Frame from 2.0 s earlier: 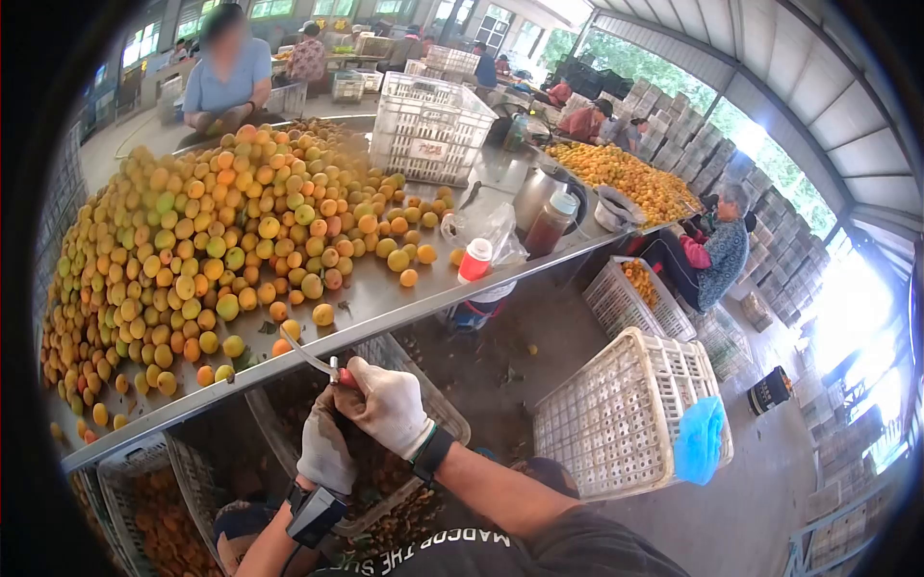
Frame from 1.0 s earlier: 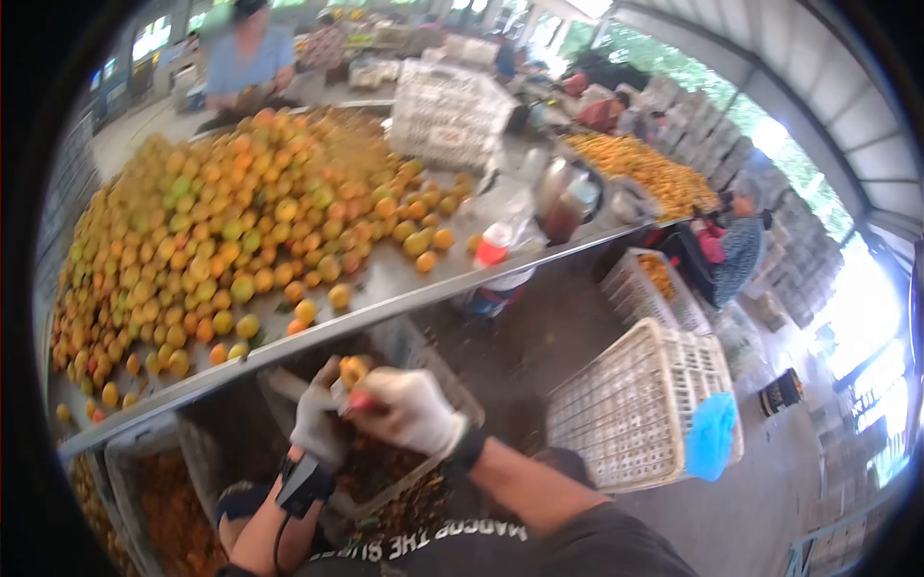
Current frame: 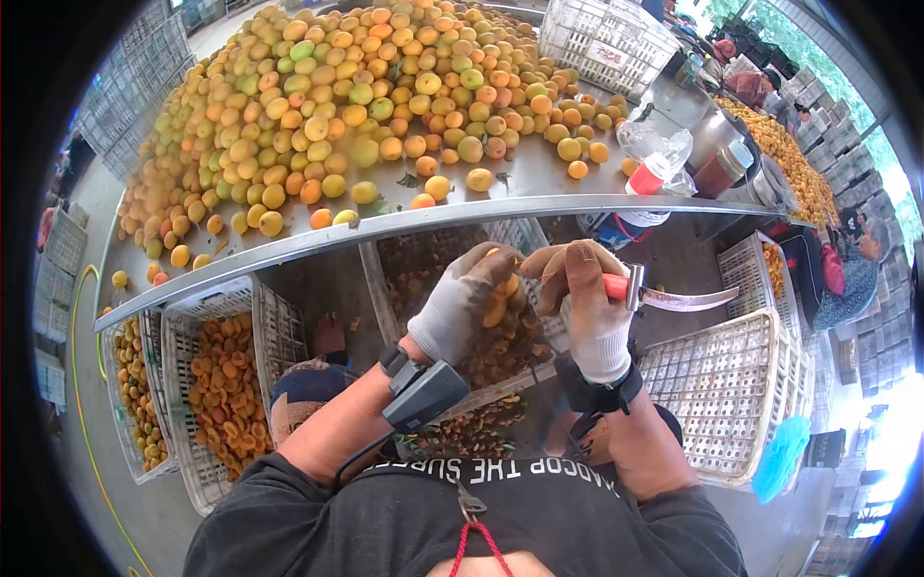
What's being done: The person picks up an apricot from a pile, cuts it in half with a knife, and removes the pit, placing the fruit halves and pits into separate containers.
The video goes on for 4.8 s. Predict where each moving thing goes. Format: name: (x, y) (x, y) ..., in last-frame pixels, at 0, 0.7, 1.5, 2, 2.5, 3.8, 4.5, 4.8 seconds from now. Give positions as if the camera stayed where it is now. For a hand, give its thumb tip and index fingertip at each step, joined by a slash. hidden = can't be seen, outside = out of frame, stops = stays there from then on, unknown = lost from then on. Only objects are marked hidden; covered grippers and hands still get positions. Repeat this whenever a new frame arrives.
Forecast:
red-handled curved knife: (632, 290) (628, 270) (629, 268) (520, 279) (524, 241) (493, 149) (463, 164) (453, 134)
halved orange apricot: (500, 296) (504, 298) (488, 280) hidden hidden hidden hidden hidden
left hand: (508, 252)/(522, 266) (514, 266)/(525, 277) (489, 246)/(514, 260) (344, 233)/(353, 238) (214, 239)/(214, 233) (371, 280)/(366, 271) (363, 292)/(361, 284) (378, 286)/(375, 264)
right hand: (580, 244)/(548, 275) (590, 239)/(573, 281) (583, 238)/(572, 247) (505, 289)/(514, 282) (493, 252)/(504, 260) (508, 174)/(520, 166) (491, 179)/(480, 171) (475, 169)/(475, 148)

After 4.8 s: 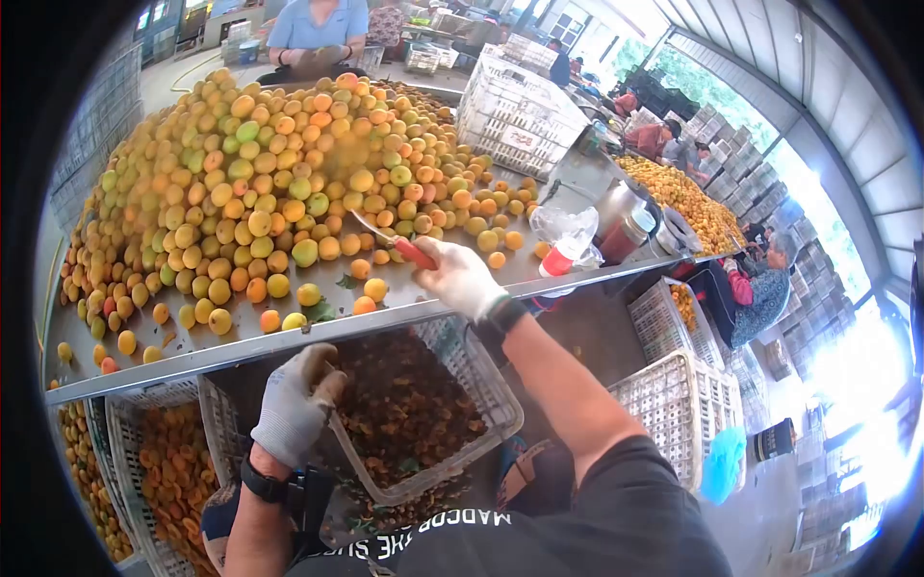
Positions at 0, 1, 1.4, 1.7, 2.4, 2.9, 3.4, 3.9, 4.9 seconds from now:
red-handled curved knife: (396, 242) (454, 347) (454, 353) (447, 354) (441, 357) (432, 366) (442, 359) (444, 361) (485, 333)
yellow-orange apricot: hidden (412, 326) (416, 324) (418, 324) (428, 329) (408, 340) (414, 335) (421, 339) (432, 349)
left hand: (344, 390)/(337, 369) (424, 353)/(419, 310) (425, 346)/(423, 316) (426, 342)/(425, 316) (419, 336)/(438, 335) (420, 337)/(432, 337) (442, 338)/(444, 332) (446, 330)/(459, 341) (462, 359)/(465, 340)
right hand: (416, 276)/(414, 255) (455, 369)/(457, 364) (452, 377)/(457, 371) (458, 381)/(450, 375) (439, 378)/(442, 371) (442, 392)/(438, 380) (453, 390)/(451, 378) (452, 391)/(447, 380) (477, 345)/(482, 349)

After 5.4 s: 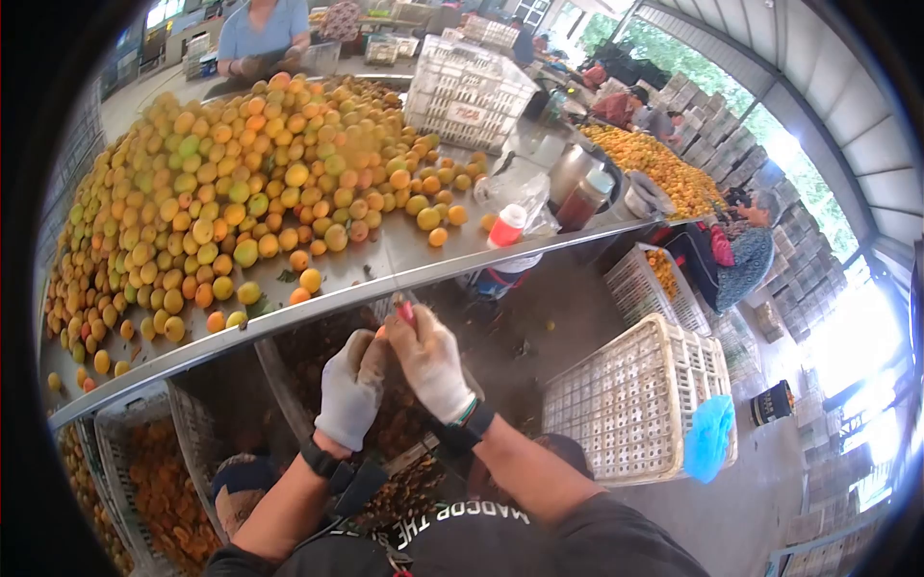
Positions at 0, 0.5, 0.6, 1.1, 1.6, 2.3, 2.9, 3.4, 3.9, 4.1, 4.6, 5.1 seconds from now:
red-handled curved knife: (401, 303) (384, 303) (381, 306) (348, 338) (354, 326) (390, 315) (379, 325) (371, 357) (368, 366) (370, 362) stops
yellow-orange apricot: (383, 335) hidden hidden hidden hidden (355, 366) (353, 350) (332, 336) (332, 338) (342, 339) stops
left hand: (383, 342)/(385, 348) (373, 344)/(389, 349) (359, 338)/(385, 346) (349, 349)/(370, 347) (341, 347)/(363, 343) (331, 344)/(363, 370) (358, 365)/(357, 334) (343, 352)/(334, 326) (341, 352)/(334, 328) (341, 343)/(351, 335) (336, 330)/(361, 337) (343, 335)/(359, 330)
right hand: (394, 319)/(398, 325) (377, 319)/(384, 332) (375, 323)/(382, 334) (355, 351)/(366, 353) (348, 344)/(361, 353) (380, 324)/(369, 342) (372, 341)/(370, 340) (378, 385)/(370, 361) (369, 386)/(363, 386) (375, 384)/(366, 381) (379, 379)/(372, 370) (376, 383)/(372, 373)

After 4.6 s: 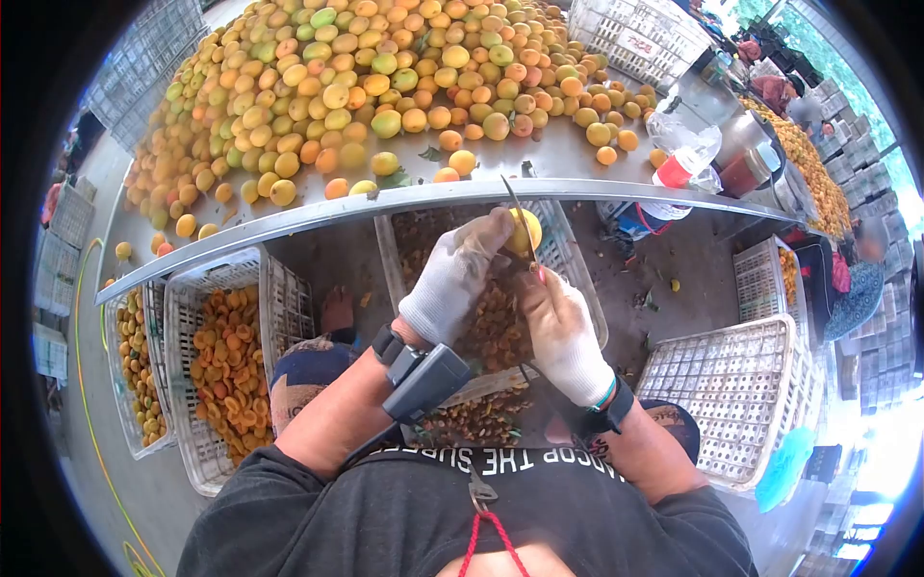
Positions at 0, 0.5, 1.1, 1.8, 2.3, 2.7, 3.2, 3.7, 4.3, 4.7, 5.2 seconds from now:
red-handled curved knife: (534, 261) (530, 264) (519, 272) (582, 204) (547, 198) (516, 210) (501, 190) (472, 262) (515, 228) (557, 213) (562, 215)
yellow-orange apricot: (521, 231) (516, 228) (486, 215) (544, 261) hidden hidden hidden hidden (508, 324) (511, 295) (515, 269)
left hand: (504, 216)/(525, 233) (512, 223)/(528, 225) (493, 242)/(488, 204) (542, 284)/(546, 247) (520, 255)/(526, 265) (483, 237)/(532, 244) (463, 239)/(509, 248) (475, 284)/(510, 289) (514, 302)/(536, 304) (520, 266)/(541, 254) (530, 266)/(526, 256)
right hand: (531, 287)/(524, 275) (524, 290)/(521, 278) (514, 308)/(506, 295) (563, 222)/(561, 241) (536, 229)/(542, 235) (506, 236)/(512, 238) (484, 221)/(488, 225) (478, 273)/(483, 280) (501, 263)/(503, 265) (529, 231)/(526, 235) (540, 243)/(539, 245)

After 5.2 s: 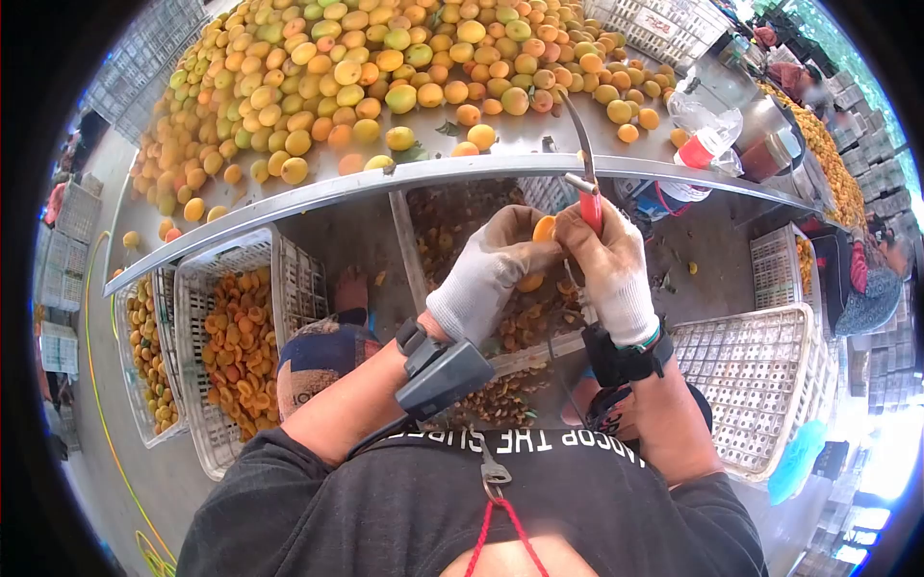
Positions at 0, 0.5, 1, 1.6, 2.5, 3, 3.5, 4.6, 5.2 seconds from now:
red-handled curved knife: (589, 190) (720, 225) (694, 259) (680, 242) (689, 216) (635, 196) (453, 87) (396, 33) (448, 198)
yellow-green apricot: (401, 98) (401, 98) (401, 98) (401, 98) (401, 98) (401, 98) (401, 98) (389, 91) (367, 164)
left hand: (557, 242)/(552, 232) (548, 246)/(549, 222) (556, 256)/(554, 225) (570, 269)/(573, 248) (466, 245)/(452, 242) (210, 252)/(208, 252) (403, 230)/(402, 225) (332, 186)/(336, 151) (323, 175)/(364, 126)
right hand: (567, 219)/(564, 221) (673, 205)/(640, 214) (638, 204)/(605, 243) (672, 193)/(645, 243) (691, 211)/(691, 263) (602, 223)/(599, 219) (453, 116)/(459, 102) (381, 93)/(388, 75) (441, 227)/(442, 224)

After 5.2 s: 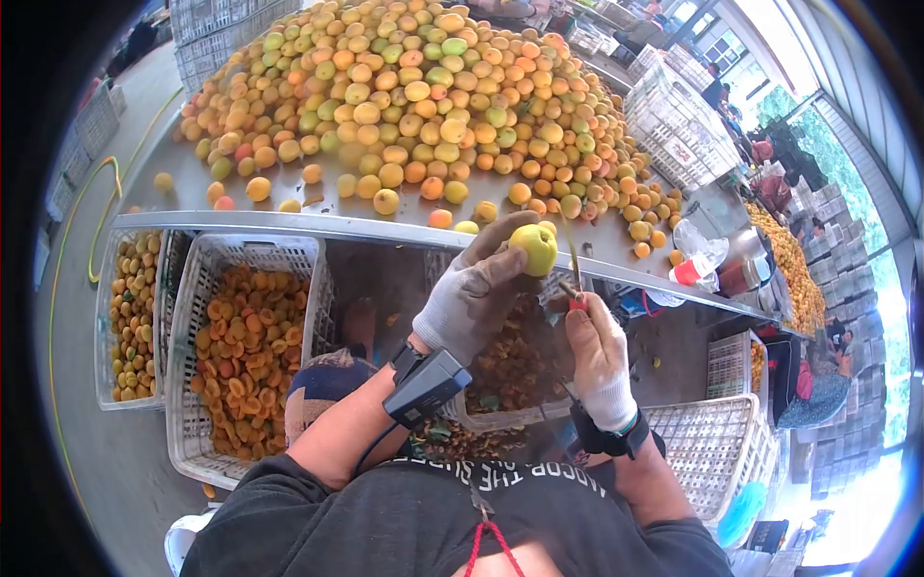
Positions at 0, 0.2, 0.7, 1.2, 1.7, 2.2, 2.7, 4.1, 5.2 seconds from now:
red-handled curved knife: (576, 291) (598, 292) (594, 293) (595, 304) (592, 327) (592, 334) (583, 334) (608, 334) (564, 336)
yellow-green apricot: (533, 250) (550, 253) (563, 286) (566, 294) (573, 283) (572, 284) (577, 288) (599, 294) (596, 326)
left hand: (521, 250)/(536, 219) (539, 256)/(551, 223) (568, 295)/(579, 268) (568, 308)/(579, 280) (565, 286)/(582, 260) (580, 291)/(582, 260) (588, 294)/(587, 269) (602, 309)/(606, 282) (595, 306)/(609, 324)
right hand: (573, 310)/(560, 305) (597, 303)/(578, 305) (595, 314)/(580, 293) (592, 310)/(568, 338) (583, 341)/(577, 337) (588, 350)/(587, 342) (576, 361)/(574, 349) (598, 369)/(595, 350) (558, 357)/(557, 358)

